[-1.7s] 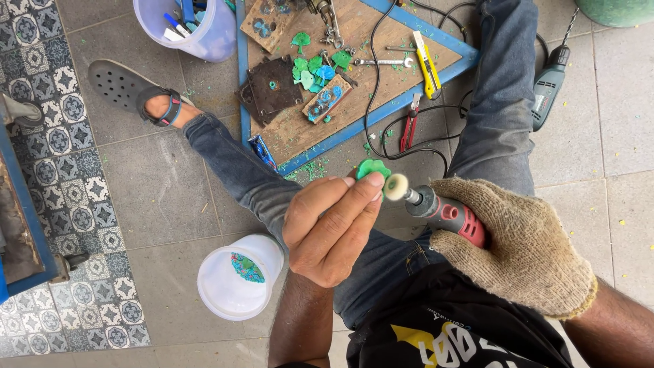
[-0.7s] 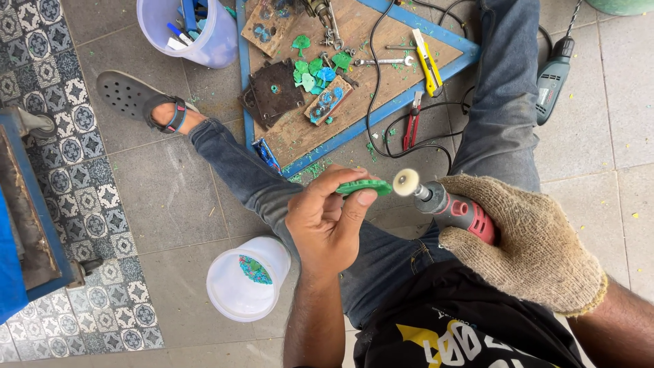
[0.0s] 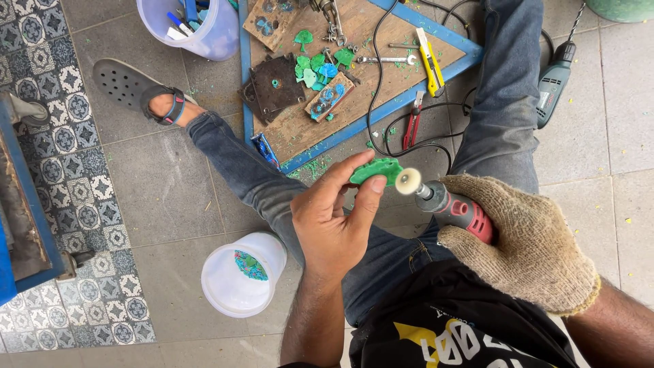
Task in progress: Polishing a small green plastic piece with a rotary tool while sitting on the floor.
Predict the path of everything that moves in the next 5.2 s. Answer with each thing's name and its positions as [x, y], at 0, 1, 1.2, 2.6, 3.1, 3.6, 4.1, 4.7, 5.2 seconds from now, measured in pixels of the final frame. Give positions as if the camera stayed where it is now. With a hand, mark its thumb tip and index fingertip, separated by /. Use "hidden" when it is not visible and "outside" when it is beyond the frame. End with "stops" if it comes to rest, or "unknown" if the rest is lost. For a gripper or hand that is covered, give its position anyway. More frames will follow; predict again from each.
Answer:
green tree-shaped plastic piece: [377, 170] [375, 177] [375, 181] [361, 187] stops
red and grey rotary tool: [454, 208] [447, 207] [447, 204] [456, 205] [444, 214] [441, 217] [443, 216] [453, 207] [445, 212]
left hand: [378, 179]/[368, 153] [384, 184]/[369, 160] [388, 189]/[367, 164] [352, 185]/[341, 169] [359, 188]/[352, 166] stops
right hand: [445, 236]/[451, 181] [436, 236]/[445, 179] [436, 234]/[444, 179] [442, 235]/[448, 178] [436, 238]/[442, 181] [436, 246]/[441, 189] [436, 247]/[440, 187] [438, 241]/[445, 182] [435, 240]/[443, 180]

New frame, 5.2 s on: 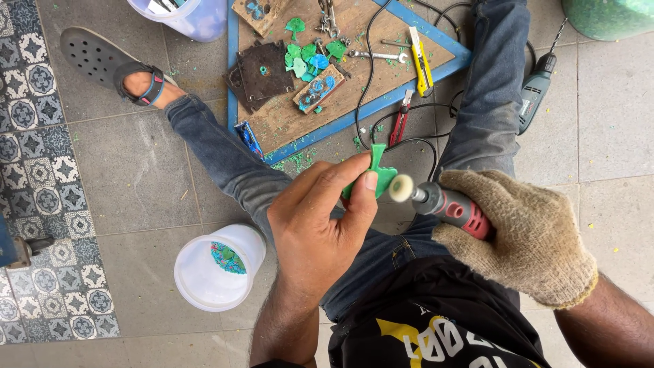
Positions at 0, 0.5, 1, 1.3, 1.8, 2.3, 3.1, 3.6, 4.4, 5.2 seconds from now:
red and grey rotary tool: [450, 206] [445, 205] [456, 199] [442, 197] [440, 201] [434, 204] [441, 199] [431, 213] [453, 198] [462, 199]
left hand: [371, 174]/[367, 153] [376, 180]/[370, 159] [381, 183]/[364, 165] [385, 178]/[371, 165] [392, 178]/[378, 167] [395, 190]/[379, 174] [392, 194]/[378, 179] [386, 192]/[375, 181] [373, 189]/[360, 179] [372, 188]/[360, 167]
right hand: [438, 234]/[449, 174] [432, 235]/[444, 175] [440, 229]/[453, 173] [431, 232]/[442, 175] [430, 227]/[443, 170] [420, 229]/[443, 167] [418, 240]/[440, 175] [423, 242]/[440, 177] [436, 229]/[458, 166] [446, 223]/[466, 160]

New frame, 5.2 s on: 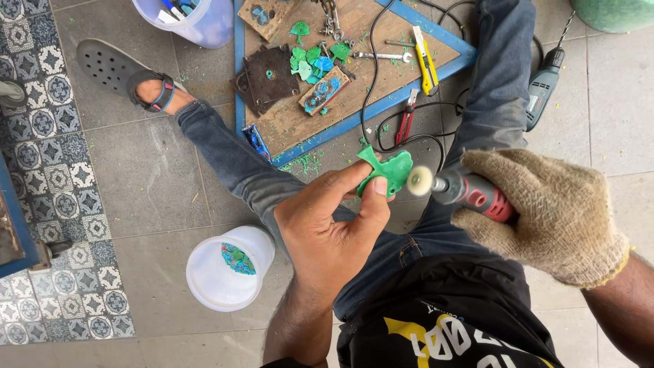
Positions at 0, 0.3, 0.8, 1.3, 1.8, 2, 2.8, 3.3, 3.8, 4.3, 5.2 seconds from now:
green tree-shaped plastic piece: [387, 171] [387, 172] [387, 171] [362, 144] [371, 150] [375, 155] [375, 158] [375, 160] [375, 156] [372, 157] [370, 156]
red and grey rotary tool: [471, 193] [478, 186] [476, 187] [462, 194] [463, 178] [461, 175] [456, 190] [458, 187] [447, 201] [441, 208] [448, 195]
left hand: [380, 183]/[367, 163] [379, 184]/[368, 164] [378, 183]/[365, 163] [354, 160]/[348, 152] [368, 165]/[351, 134] [373, 167]/[359, 140] [372, 170]/[359, 147] [373, 174]/[360, 151] [369, 171]/[355, 148] [365, 170]/[352, 148] [370, 167]/[351, 129]
right hand: [455, 218]/[474, 154] [455, 221]/[474, 156] [455, 218]/[474, 153] [445, 229]/[457, 169] [443, 207]/[460, 149] [442, 202]/[462, 140] [441, 225]/[455, 162] [443, 215]/[461, 151] [437, 225]/[452, 161] [434, 232]/[444, 173] [433, 221]/[451, 160]

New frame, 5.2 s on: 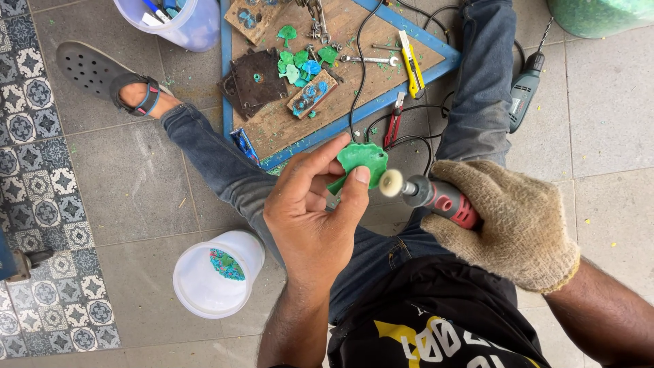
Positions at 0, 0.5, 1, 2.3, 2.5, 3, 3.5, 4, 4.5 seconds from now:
green tree-shaped plastic piece: [362, 163] [361, 162] [367, 166] [363, 171] [364, 172] [370, 173] [372, 172] [371, 172] hidden
red and grey rotary tool: [438, 199] [426, 206] [446, 183] [442, 200] [444, 199] [445, 198] [444, 195] [441, 194] [441, 231]
left hand: [362, 174]/[344, 136] [360, 174]/[339, 144] [362, 179]/[345, 157] [355, 178]/[343, 148] [356, 180]/[342, 150] [365, 182]/[352, 168] [366, 182]/[351, 174] [366, 187]/[353, 182] [359, 150]/[350, 140]
right hand: [424, 225]/[440, 165] [418, 229]/[431, 171] [426, 218]/[442, 158] [430, 233]/[440, 175] [431, 232]/[442, 176] [429, 228]/[445, 170] [429, 226]/[445, 169] [426, 226]/[441, 166] [436, 257]/[440, 207]

